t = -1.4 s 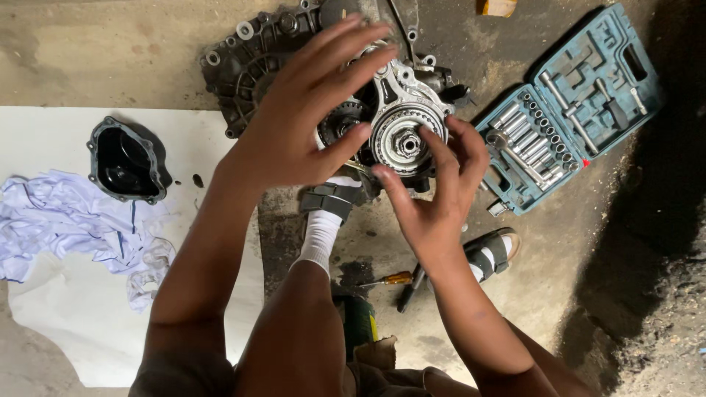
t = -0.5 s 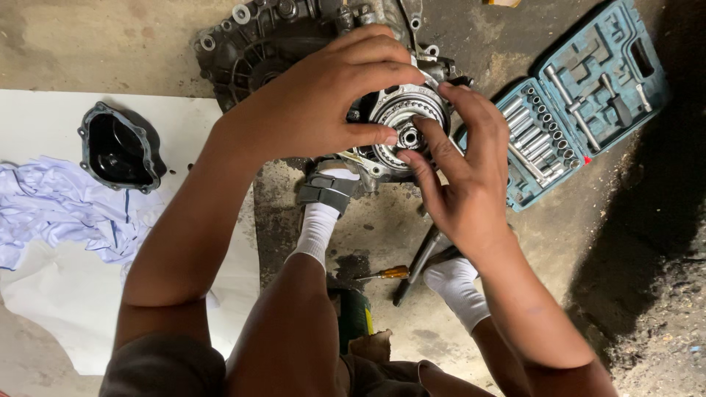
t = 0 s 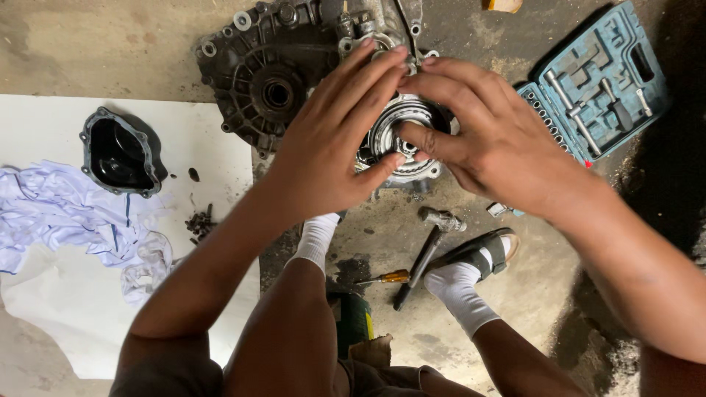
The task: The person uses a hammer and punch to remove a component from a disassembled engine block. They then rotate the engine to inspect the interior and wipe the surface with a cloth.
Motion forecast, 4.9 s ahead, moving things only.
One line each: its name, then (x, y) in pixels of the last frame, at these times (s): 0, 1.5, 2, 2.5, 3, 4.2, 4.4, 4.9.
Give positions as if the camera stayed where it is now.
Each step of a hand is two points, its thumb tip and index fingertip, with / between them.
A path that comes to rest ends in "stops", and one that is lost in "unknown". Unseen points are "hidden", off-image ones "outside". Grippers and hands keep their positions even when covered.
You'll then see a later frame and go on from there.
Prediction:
left hand: (401, 154)/(397, 72) (386, 150)/(400, 121) (406, 159)/(388, 134) (414, 150)/(387, 148) (392, 167)/(407, 125) (380, 152)/(395, 132) (409, 160)/(392, 145) (354, 165)/(326, 123)
right hand: (439, 151)/(399, 132) (388, 186)/(441, 137) (392, 182)/(443, 139) (403, 168)/(439, 136) (381, 183)/(442, 129) (411, 183)/(437, 115) (423, 168)/(462, 113) (379, 183)/(440, 118)

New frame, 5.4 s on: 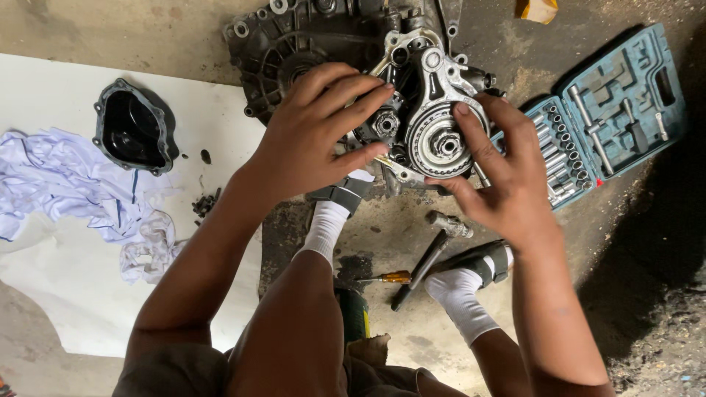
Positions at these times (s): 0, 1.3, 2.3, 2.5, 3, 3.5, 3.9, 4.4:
left hand: (384, 149)/(389, 90) (396, 139)/(379, 90) (395, 143)/(385, 91) (395, 136)/(375, 87) (384, 115)/(387, 67) (345, 100)/(322, 43) (296, 322)/(252, 227) (245, 155)/(214, 120)
right hand: (431, 176)/(456, 110) (409, 164)/(482, 121) (421, 177)/(462, 108) (406, 157)/(481, 118) (429, 161)/(434, 87) (454, 142)/(516, 87) (666, 237)/(694, 208) (553, 237)/(578, 211)

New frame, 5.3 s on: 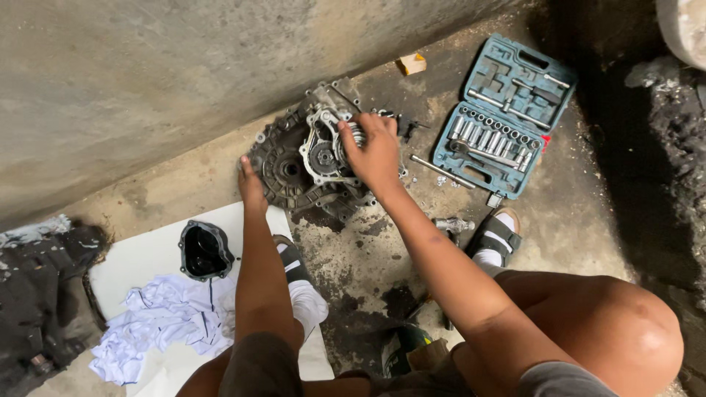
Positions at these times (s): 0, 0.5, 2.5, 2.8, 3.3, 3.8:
grey metal engine/gearbox housing: (322, 152) (326, 192) (382, 127) (404, 145) (410, 158) (377, 190)
left hand: (240, 148)/(245, 155) (252, 222)/(265, 220) unknown
right hand: (341, 127)/(352, 125) (327, 171)/(340, 155) (490, 118)/(499, 119) (507, 115)/(499, 108) (529, 144)/(511, 132) (509, 149)/(495, 155)

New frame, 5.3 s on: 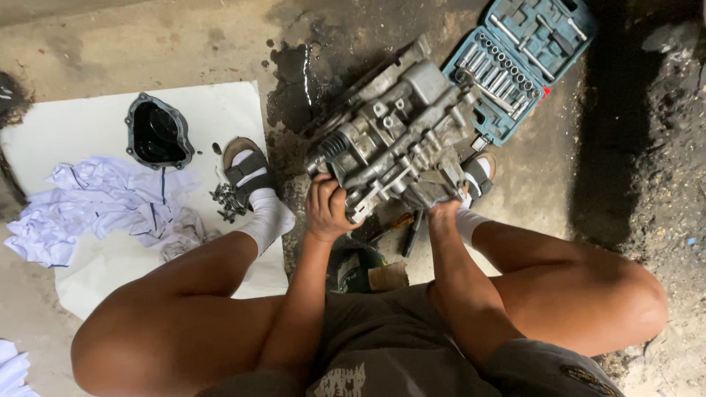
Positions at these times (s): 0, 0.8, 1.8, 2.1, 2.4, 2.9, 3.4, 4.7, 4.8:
grey metal engine/gearbox housing: (395, 135) (380, 103) (366, 96) (352, 101) (341, 101) (341, 106) (345, 106) (355, 103) (355, 104)
left hand: (368, 201)/(343, 190) (354, 163)/(330, 154) (333, 165)/(311, 140) (331, 167)/(301, 146) (322, 174)/(293, 151) (244, 192)/(236, 167) (272, 157)/(261, 146) (304, 182)/(280, 180) (306, 183)/(281, 181)
right hand: (474, 169)/(447, 153) (462, 145)/(429, 128) (465, 118)/(446, 124) (414, 62)/(445, 54) (408, 62)/(412, 62) (396, 76)/(396, 75) (410, 79)/(410, 80) (416, 97)/(416, 90) (416, 96)/(417, 90)

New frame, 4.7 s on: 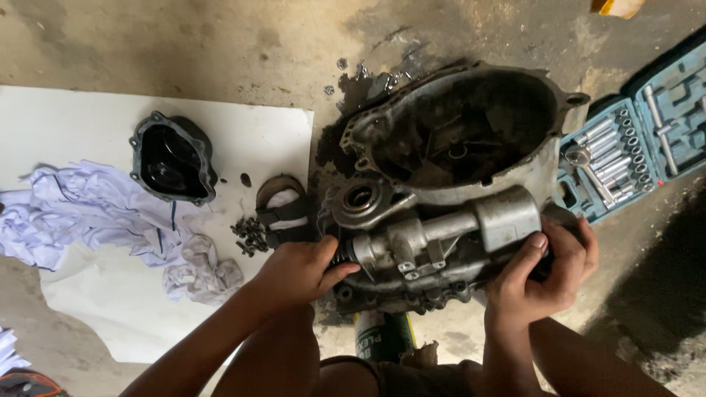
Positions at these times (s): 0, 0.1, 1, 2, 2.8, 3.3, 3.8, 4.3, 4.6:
grey metal engine/gearbox housing: (447, 198) (447, 200) (447, 197) (410, 187) (416, 174) (479, 153) (529, 176) (537, 173) (538, 167)
left hand: (356, 273)/(326, 259) (358, 274)/(326, 259) (338, 239)/(326, 265) (299, 196)/(292, 218) (316, 185)/(300, 209) (448, 160)/(398, 197) (599, 177)/(503, 168) (627, 178)/(539, 153) (597, 160)/(503, 151)
right hand: (540, 234)/(543, 223) (541, 234)/(544, 223) (539, 234)/(543, 224) (592, 257)/(574, 241) (495, 221)/(481, 217) (525, 210)/(512, 202) (532, 222)/(498, 212) (529, 209)/(493, 208) (539, 203)/(506, 188)

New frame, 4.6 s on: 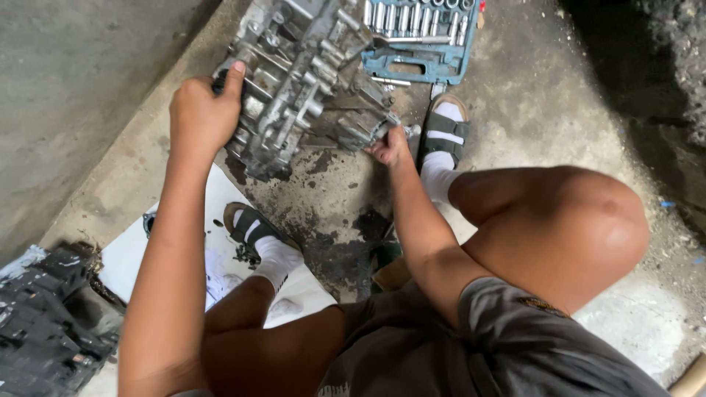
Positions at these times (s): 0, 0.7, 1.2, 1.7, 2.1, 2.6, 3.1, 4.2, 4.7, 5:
left hand: (242, 59)/(222, 97) (240, 53)/(228, 95) (234, 51)/(223, 71) (232, 45)/(225, 76) (233, 53)/(222, 86) (227, 60)/(222, 93) (215, 47)/(224, 92) (211, 56)/(222, 104) (209, 38)/(223, 82) (208, 36)/(224, 80)
right hand: (389, 92)/(353, 104) (386, 113)/(364, 126) (377, 111)/(356, 136) (384, 110)/(359, 126) (382, 109)/(352, 128) (380, 106)/(355, 129) (380, 109)/(358, 131) (378, 107)/(352, 131) (379, 105)/(354, 126) (395, 106)/(372, 133)

